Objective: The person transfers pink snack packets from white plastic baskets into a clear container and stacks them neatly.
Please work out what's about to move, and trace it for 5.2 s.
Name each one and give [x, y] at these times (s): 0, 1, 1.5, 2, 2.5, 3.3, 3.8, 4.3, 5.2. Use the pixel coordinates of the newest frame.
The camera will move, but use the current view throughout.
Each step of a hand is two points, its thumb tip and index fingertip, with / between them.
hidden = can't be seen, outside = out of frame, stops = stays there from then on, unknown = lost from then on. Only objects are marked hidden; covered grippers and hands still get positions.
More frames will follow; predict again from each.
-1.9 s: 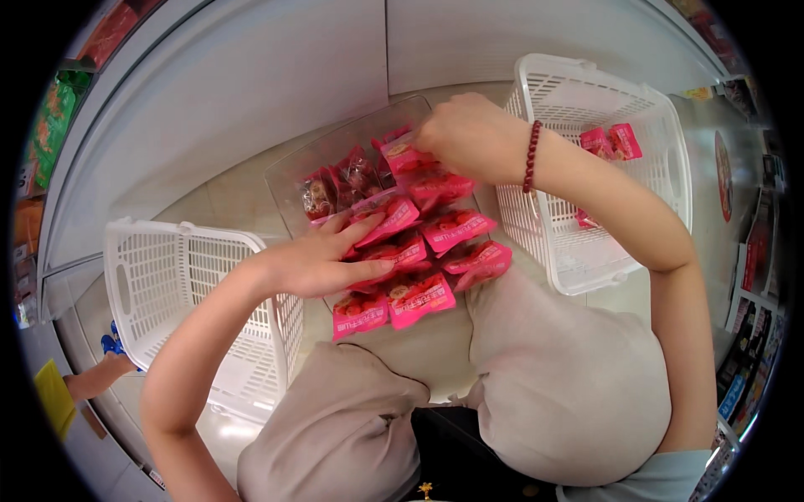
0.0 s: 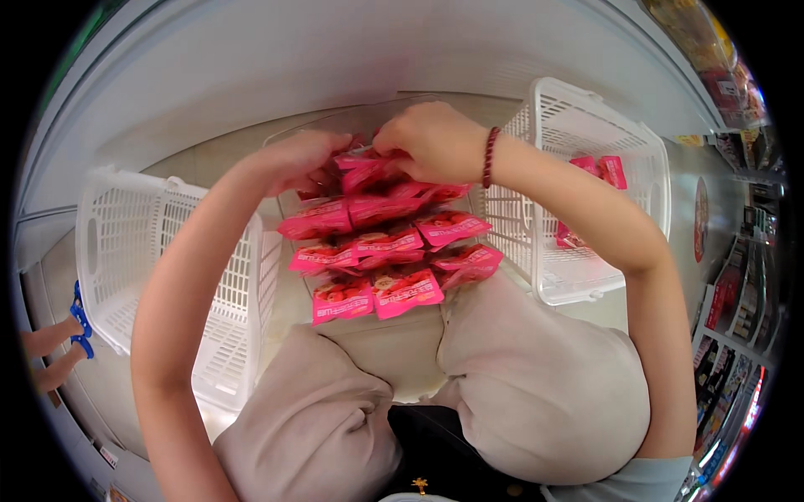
pink snack packet: [366, 173] [352, 157] stops
pink snack packet: hidden [597, 141] [390, 120] [305, 175] [333, 172] stops
pink snack packet: [572, 235] [572, 235] [572, 235] [572, 235] [572, 235] [566, 247] [601, 189] [372, 61] [423, 74]
left hand: [355, 133]/[357, 153] [363, 135]/[338, 86] [397, 148]/[363, 91] [246, 56]/[277, 47] [343, 122]/[343, 131] [432, 145]/[426, 129] [457, 180]/[445, 159] [458, 176]/[454, 147] [499, 180]/[488, 156]
right hand: [413, 160]/[406, 146] [633, 160]/[628, 147] [505, 52]/[483, 47] [348, 169]/[348, 156] [494, 117]/[480, 95] [579, 249]/[587, 245] [618, 200]/[617, 178] [493, 92]/[464, 71] [454, 111]/[431, 68]

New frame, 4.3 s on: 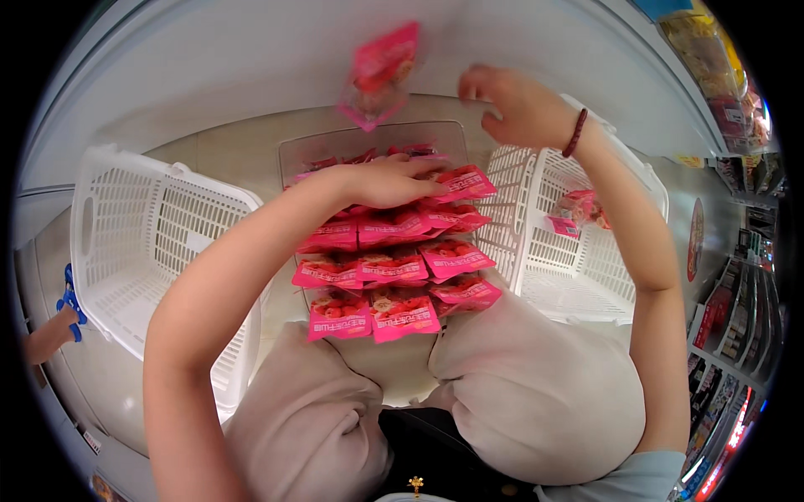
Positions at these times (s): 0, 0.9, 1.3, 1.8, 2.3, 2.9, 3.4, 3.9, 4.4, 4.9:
pink snack packet: [381, 75] [428, 96] [490, 137] [468, 142] [453, 133] [460, 126] stops
pink snack packet: [570, 213] [570, 213] [570, 213] [570, 213] [570, 213] [579, 214] [509, 90] [426, 168] [403, 129] [403, 129]
pink snack packet: [601, 212] [601, 212] [601, 212] [601, 212] [601, 212] [601, 212] [601, 212] [601, 212] [601, 212] [622, 224]
left hand: [456, 192]/[455, 162] [495, 199]/[488, 173] [483, 213]/[468, 193] [463, 189]/[453, 185] [409, 156]/[401, 144] [383, 202]/[397, 168] [420, 190]/[432, 169] [400, 206]/[377, 149] [398, 123]/[407, 144] [374, 224]/[337, 187]
right hand: [497, 112]/[470, 90] [457, 131]/[438, 86] [512, 152]/[506, 128] [493, 138]/[479, 113] [486, 125]/[470, 110] [586, 209]/[585, 211] [508, 120]/[496, 79] [456, 163]/[439, 154] [663, 146]/[664, 141] [630, 217]/[629, 207]

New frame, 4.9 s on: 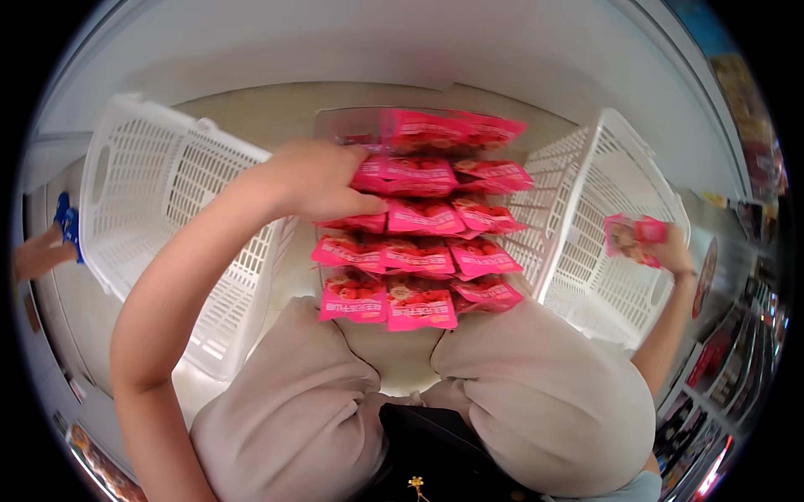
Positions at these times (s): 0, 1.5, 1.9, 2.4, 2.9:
pink snack packet: [417, 176] [417, 176] [417, 176] [417, 176] [386, 141]
pink snack packet: [368, 173] [368, 173] [368, 173] [368, 173] [316, 158]
pink snack packet: [484, 131] [484, 131] [484, 131] [484, 131] [431, 84]
pink snack packet: [425, 131] [425, 131] [425, 131] [425, 131] [380, 95]
pink snack packet: [636, 238] [333, 137] [344, 111] [344, 111] [312, 113]
white plastic basket: [593, 232] [593, 232] [616, 222] [648, 250] [648, 250]
clear plastic container: [412, 213] [412, 213] [412, 213] [412, 213] [390, 173]
left hand: [390, 206]/[357, 166] [326, 184]/[334, 166] [298, 159]/[299, 122] [286, 162]/[299, 137] [336, 203]/[342, 193]
right hand: [644, 234]/[645, 224] [360, 136]/[350, 122] [604, 207]/[599, 166] [571, 291]/[572, 277] [490, 249]/[473, 245]

